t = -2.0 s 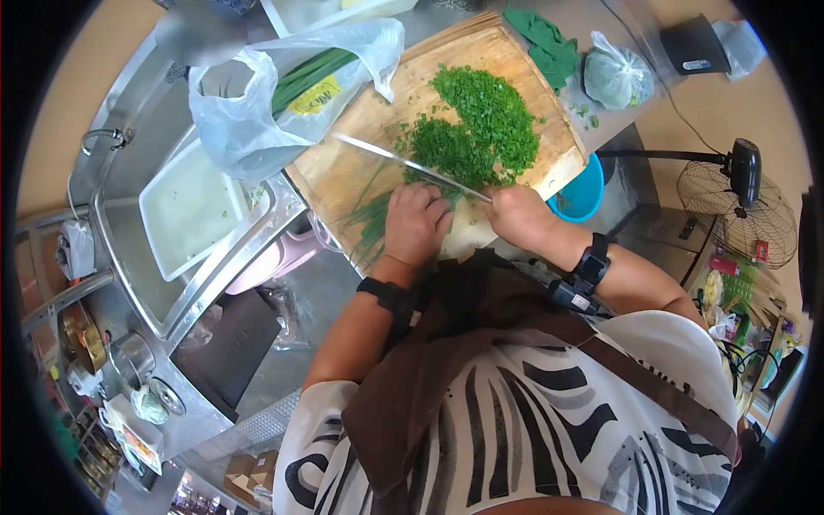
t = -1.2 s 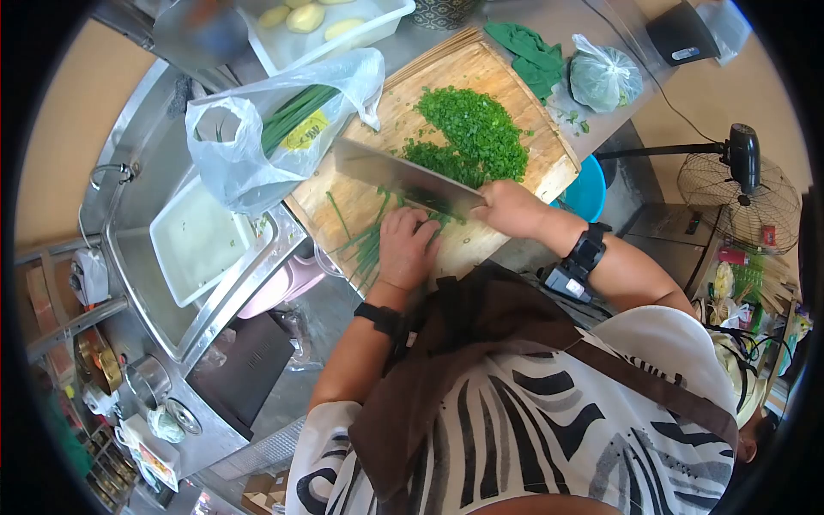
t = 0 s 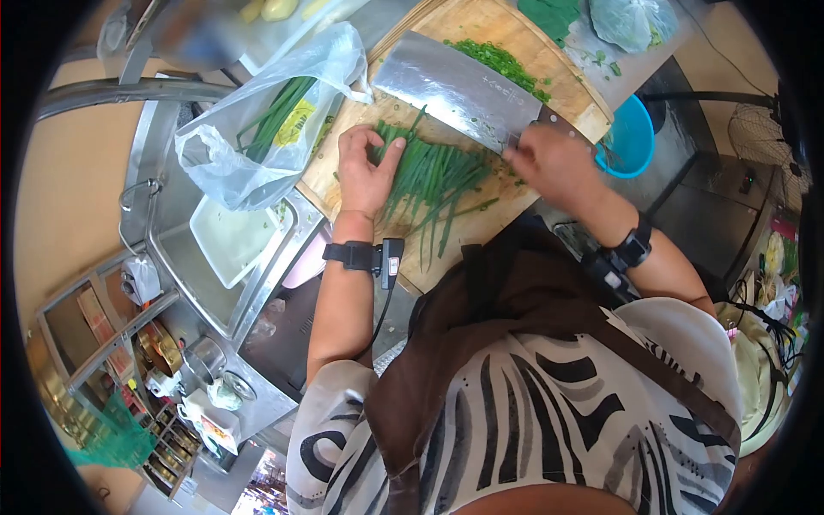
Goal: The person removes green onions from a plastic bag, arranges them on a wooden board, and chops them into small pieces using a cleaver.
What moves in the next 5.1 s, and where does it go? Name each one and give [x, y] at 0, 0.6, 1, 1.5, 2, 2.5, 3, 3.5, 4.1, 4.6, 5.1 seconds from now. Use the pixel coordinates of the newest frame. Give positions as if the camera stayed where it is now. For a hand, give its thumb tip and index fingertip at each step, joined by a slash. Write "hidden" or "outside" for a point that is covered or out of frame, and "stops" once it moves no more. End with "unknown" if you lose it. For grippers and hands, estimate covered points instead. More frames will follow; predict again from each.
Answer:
steel cleaver with wooden handle: [463, 94] [463, 94] [463, 94] [463, 94] [463, 94] [463, 94] [463, 94] [463, 94] [466, 92] [454, 123] [425, 145]
bunch of green onion stalks: [425, 174] [418, 169] [420, 169] [424, 171] [410, 174] [399, 188] [400, 194] [400, 188] [403, 178] [402, 181] [395, 193]
left hand: [399, 146]/[380, 145] [428, 169]/[415, 168] [433, 172]/[418, 171] [438, 179]/[427, 174] [440, 179]/[433, 174] [433, 178]/[428, 176] [437, 179]/[432, 175] [441, 180]/[432, 177] [441, 176]/[432, 173] [439, 177]/[430, 173] [437, 176]/[431, 164]
right hand: [505, 161]/[527, 151] [427, 171]/[438, 176] [435, 168]/[431, 168] [445, 165]/[438, 168] [450, 173]/[453, 173] [372, 114]/[371, 114] [365, 161]/[365, 161] [405, 145]/[393, 145] [551, 134]/[555, 113] [524, 196]/[517, 170] [506, 193]/[494, 164]

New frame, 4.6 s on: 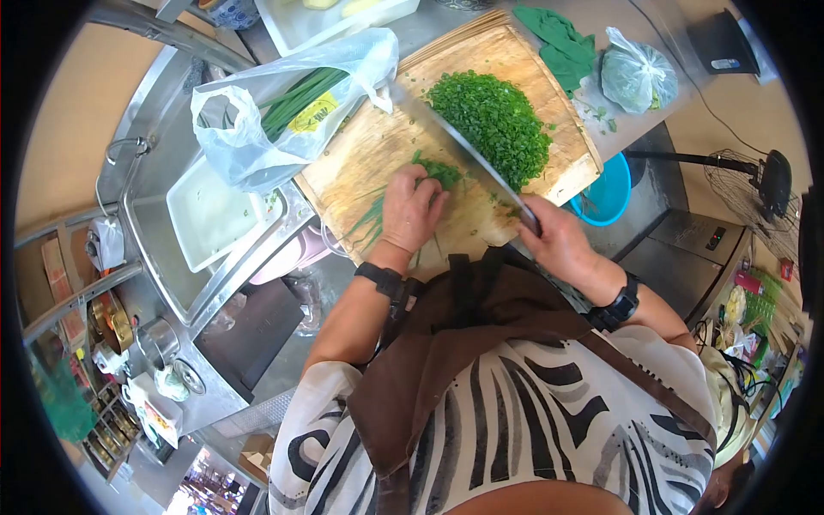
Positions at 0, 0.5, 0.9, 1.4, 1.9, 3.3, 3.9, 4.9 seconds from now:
steel cleaver with wooden handle: [463, 148] [430, 164] [443, 183] [429, 146] [405, 154] [420, 151] [417, 155] [416, 179]
bunch of green onion stalks: [407, 193] [398, 203] [402, 199] [404, 192] [399, 195] [397, 196] [396, 198] [388, 211]
right hand: [521, 225]/[520, 201] [504, 220]/[498, 192] [528, 234]/[523, 219] [496, 195]/[501, 192] [481, 194]/[488, 195] [484, 200]/[493, 198] [483, 198]/[492, 199] [493, 223]/[499, 223]

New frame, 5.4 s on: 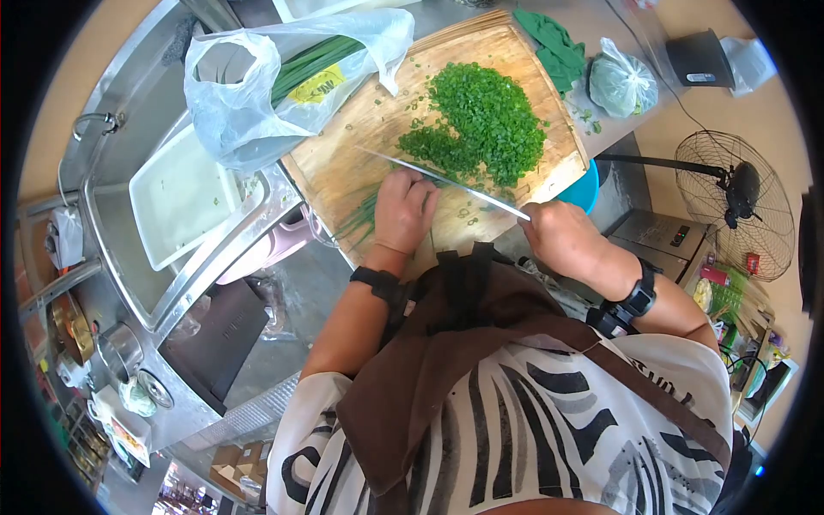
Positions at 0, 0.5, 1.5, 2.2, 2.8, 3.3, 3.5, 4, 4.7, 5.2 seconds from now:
steel cleaver with wooden handle: [440, 179] [434, 177] [393, 159] [404, 155] [402, 164] [394, 181] [420, 182] [402, 169] [412, 185] [394, 180]
bunch of green onion stalks: [390, 200] [388, 199] [385, 211] [386, 212] [386, 215] [383, 222] [384, 220] [384, 223] [380, 230] [378, 232]
left hand: [434, 193]/[430, 187] [433, 196]/[430, 194] [429, 204]/[427, 201] [430, 208]/[426, 200] [427, 210]/[422, 208] [423, 220]/[422, 218] [424, 220]/[424, 217] [423, 218]/[419, 215] [420, 227]/[419, 221] [415, 227]/[416, 222]
right hand: [526, 227]/[530, 226] [516, 222]/[523, 220] [471, 205]/[479, 206] [481, 205]/[489, 205] [481, 211]/[486, 212] [473, 219]/[478, 218] [499, 230]/[506, 228] [477, 217]/[484, 216] [489, 234]/[496, 230] [470, 228]/[477, 226]

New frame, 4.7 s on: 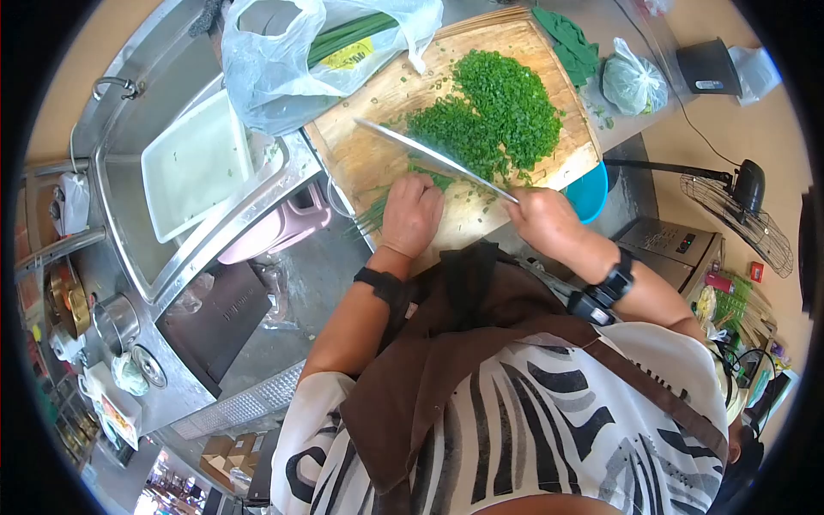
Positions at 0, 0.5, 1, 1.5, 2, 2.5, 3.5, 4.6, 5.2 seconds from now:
steel cleaver with wooden handle: [435, 156] [417, 151] [397, 166] [456, 124] [464, 161] [449, 146] [417, 146] [410, 159] [409, 163]
bunch of green onion stalks: [399, 201] [397, 202] [398, 205] [412, 180] [415, 182] [415, 183] [411, 190] [403, 191] [402, 193]
left hand: [440, 200]/[439, 193] [435, 199]/[437, 194] [434, 206]/[434, 195] [445, 176]/[450, 166] [451, 176]/[456, 165] [452, 177]/[454, 175] [446, 184]/[450, 177] [441, 187]/[448, 178] [438, 194]/[443, 186]
right hand: [509, 207]/[515, 205] [490, 201]/[496, 202] [474, 205]/[480, 202] [519, 173]/[525, 177] [538, 204]/[544, 201] [520, 190]/[523, 187] [494, 184]/[500, 185] [494, 196]/[496, 194] [495, 196]/[493, 196]

